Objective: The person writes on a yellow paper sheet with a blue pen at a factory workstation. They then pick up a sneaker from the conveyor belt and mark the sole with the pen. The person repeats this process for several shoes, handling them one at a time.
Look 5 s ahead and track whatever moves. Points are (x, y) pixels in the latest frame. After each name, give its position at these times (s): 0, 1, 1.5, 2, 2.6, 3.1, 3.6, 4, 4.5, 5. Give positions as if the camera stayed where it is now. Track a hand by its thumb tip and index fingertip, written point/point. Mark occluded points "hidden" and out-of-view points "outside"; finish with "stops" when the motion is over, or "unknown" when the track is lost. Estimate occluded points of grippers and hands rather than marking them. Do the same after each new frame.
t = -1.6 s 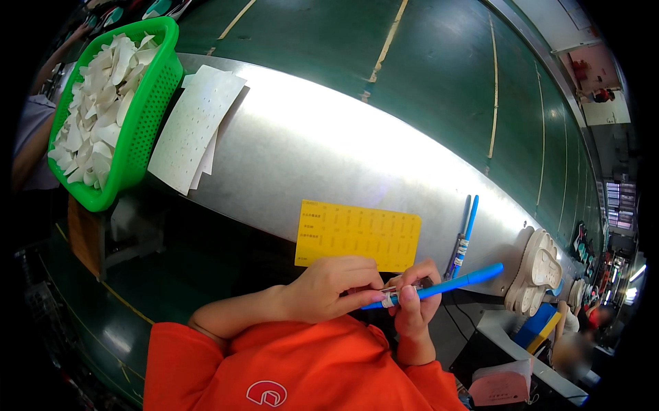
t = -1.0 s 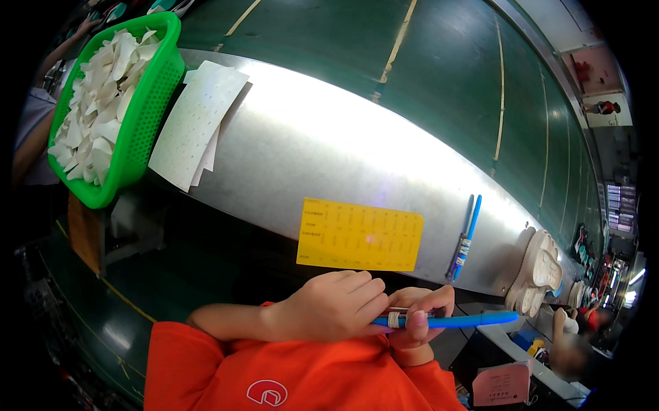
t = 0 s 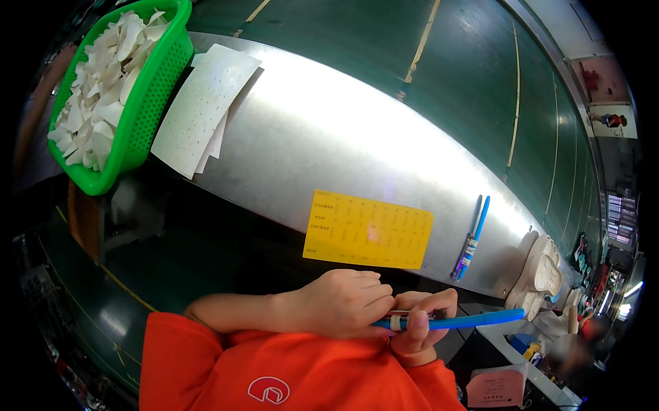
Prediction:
blue pen tied to a metal compass: (439, 322) (437, 298) (433, 294) (439, 301) (441, 299) (436, 292) (433, 260) (416, 249) (414, 249) (406, 261)
left hand: (391, 329)/(377, 308) (387, 304)/(376, 296) (387, 309)/(376, 295) (388, 308)/(387, 284) (392, 306)/(391, 281) (381, 283)/(385, 262) (354, 244)/(350, 198) (360, 253)/(358, 200) (361, 250)/(359, 202) (365, 243)/(360, 202)
right hand: (411, 313)/(420, 303) (416, 295)/(423, 285) (414, 290)/(420, 283) (435, 291)/(432, 287) (434, 287)/(432, 281) (431, 290)/(430, 270) (415, 240)/(412, 245) (398, 231)/(396, 236) (396, 230)/(396, 237) (383, 236)/(386, 241)

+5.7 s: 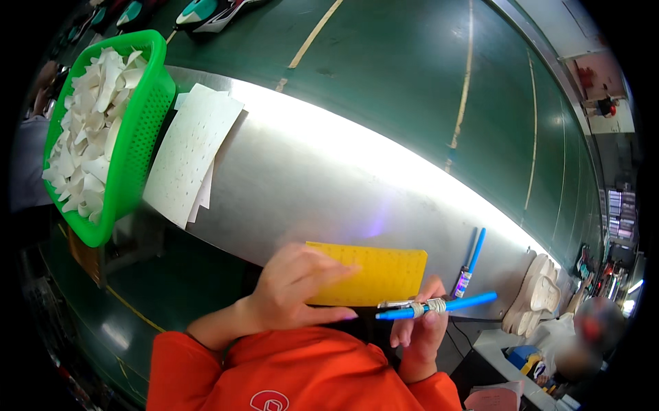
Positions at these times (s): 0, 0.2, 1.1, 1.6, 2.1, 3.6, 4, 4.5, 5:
blue pen tied to a metal compass: (432, 306) (422, 325) (394, 355) (388, 356) (385, 347) (369, 343) (416, 362) (413, 317) (414, 285)
left hand: (353, 314)/(358, 273) (380, 349)/(388, 327) (410, 362)/(411, 348) (404, 363)/(412, 343) (392, 343)/(375, 337) (365, 319)/(376, 325) (341, 337)/(350, 323) (349, 328)/(355, 317) (336, 280)/(331, 246)
right hand: (436, 308)/(421, 299) (417, 340)/(400, 319) (386, 371)/(369, 373) (376, 369)/(358, 363) (382, 362)/(367, 361) (370, 336)/(354, 343) (389, 345)/(389, 345) (383, 323)/(388, 318) (387, 270)/(389, 274)

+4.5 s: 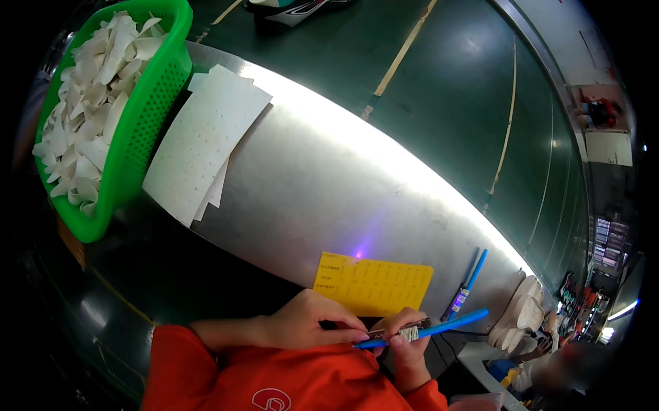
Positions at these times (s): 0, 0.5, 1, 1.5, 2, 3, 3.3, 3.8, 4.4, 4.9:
blue pen tied to a metal compass: (420, 332) (420, 300) (421, 298) (414, 310) (411, 309) (433, 346) outside (455, 398) (442, 338) (427, 344)
yellow paper sheet: (372, 286) (368, 285) (366, 284) (365, 284) (364, 284) (369, 287) (377, 288) (264, 161) (198, 144) (198, 144)
left hand: (359, 339)/(364, 329) (346, 291)/(345, 257) (347, 296)/(345, 256) (349, 295)/(348, 256) (350, 295)/(349, 255) (345, 301)/(351, 260) (320, 302)/(335, 291) (199, 237)/(213, 216) (362, 244)/(360, 230) (409, 356)/(408, 344)
right hand: (390, 336)/(393, 331) (395, 283)/(396, 286) (394, 285)/(397, 285) (383, 293)/(392, 290) (382, 287)/(389, 288) (411, 360)/(418, 330) outside (439, 398)/(436, 390) (441, 336)/(443, 320) (417, 353)/(419, 340)

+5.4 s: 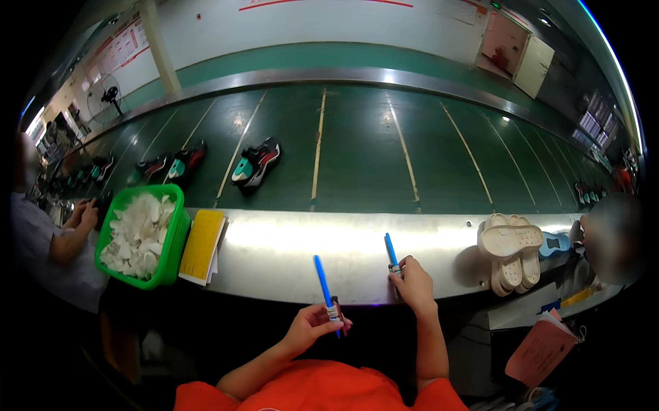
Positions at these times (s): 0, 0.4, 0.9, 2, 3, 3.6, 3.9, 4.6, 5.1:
blue pen tied to a metal compass: (331, 304) (325, 298) (326, 300) (339, 310) (345, 317) (347, 311) (352, 311) (376, 296) (369, 311)
blue pen tied to a metal compass: (394, 266) (384, 293) (371, 307) (348, 314) (354, 319) (355, 314) (360, 313) (382, 302) (375, 317)
left hand: (340, 322)/(343, 314) (330, 317)/(335, 300) (319, 307)/(336, 308) (339, 319)/(356, 327) (350, 339)/(356, 346) (348, 335)/(353, 336) (344, 333)/(347, 339) (356, 323)/(349, 321) (343, 331)/(343, 330)
right hand: (393, 272)/(403, 263) (379, 286)/(381, 281) (373, 307)/(371, 303) (364, 312)/(397, 288) (345, 306)/(339, 311) (350, 304)/(345, 298) (341, 318)/(335, 313) (362, 302)/(360, 294) (360, 315)/(358, 306)

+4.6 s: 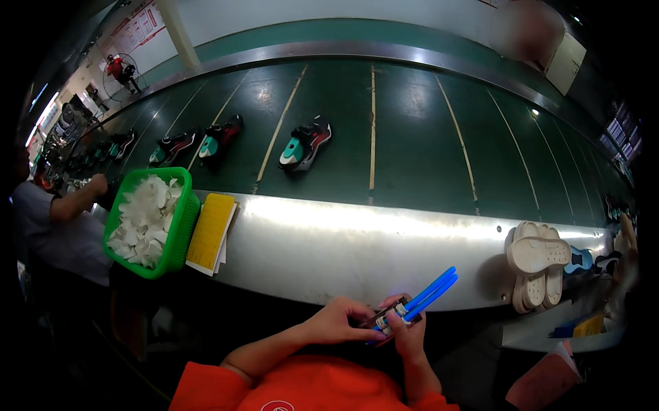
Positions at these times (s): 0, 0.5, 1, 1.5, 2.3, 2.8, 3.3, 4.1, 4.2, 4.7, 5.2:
blue pen tied to a metal compass: (403, 307) (393, 323) (387, 315) (386, 288) (404, 308) (402, 301) (392, 314) (380, 278) (380, 274) (418, 292) (415, 298)
blue pen tied to a metal compass: (409, 314) (399, 331) (394, 322) (386, 300) (404, 321) (402, 314) (398, 323) (377, 289) (378, 285) (416, 303) (409, 311)
black and red sneaker on a teal last: (306, 145) (306, 145) (306, 145) (306, 145) (306, 145) (306, 145) (306, 145) (306, 145) (306, 145) (321, 140) (315, 226)
left hand: (378, 335)/(369, 331) (363, 343)/(362, 341) (365, 338)/(364, 339) (349, 298)/(354, 285) (318, 307)/(325, 294) (332, 295)/(340, 288) (350, 315)/(357, 312) (347, 276)/(352, 264) (350, 274)/(356, 260) (328, 165)/(302, 138) (316, 265)/(291, 229)
right hand: (387, 314)/(386, 304) (383, 328)/(381, 317) (377, 317)/(378, 306) (369, 319)/(390, 281) (414, 305)/(403, 292) (409, 299)/(408, 285) (388, 314)/(387, 302) (361, 280)/(378, 260) (378, 271)/(380, 257) (420, 290)/(415, 277) (413, 304)/(412, 284)

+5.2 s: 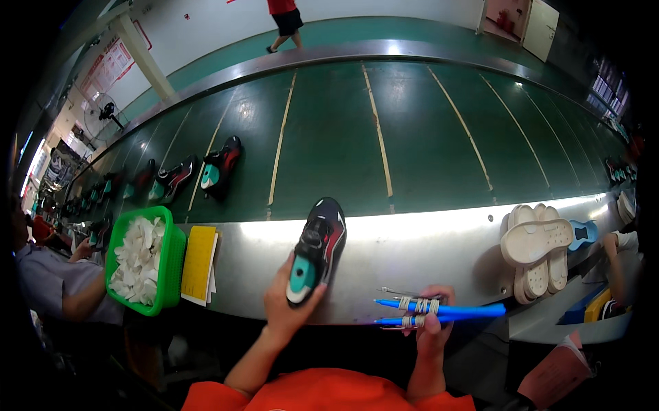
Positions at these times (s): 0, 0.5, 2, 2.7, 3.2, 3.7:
blue pen tied to a metal compass: (432, 307) (438, 300) (402, 329) (378, 332) (390, 329) (436, 319)
blue pen tied to a metal compass: (427, 321) (430, 317) (384, 338) (359, 340) (371, 343) (429, 335)
black and red sneaker on a teal last: (318, 250) (324, 267) (295, 298) (294, 307) (293, 310) (287, 282)
left hand: (324, 287)/(293, 253) (324, 216)/(315, 215) (346, 297)/(345, 263) (346, 306)/(347, 272) (347, 311)/(345, 279) (327, 253)/(314, 233)
right hand: (432, 314)/(426, 292) (439, 299)/(441, 291) (373, 313)/(410, 328) (366, 355)/(406, 330) (379, 346)/(419, 326) (459, 315)/(443, 312)

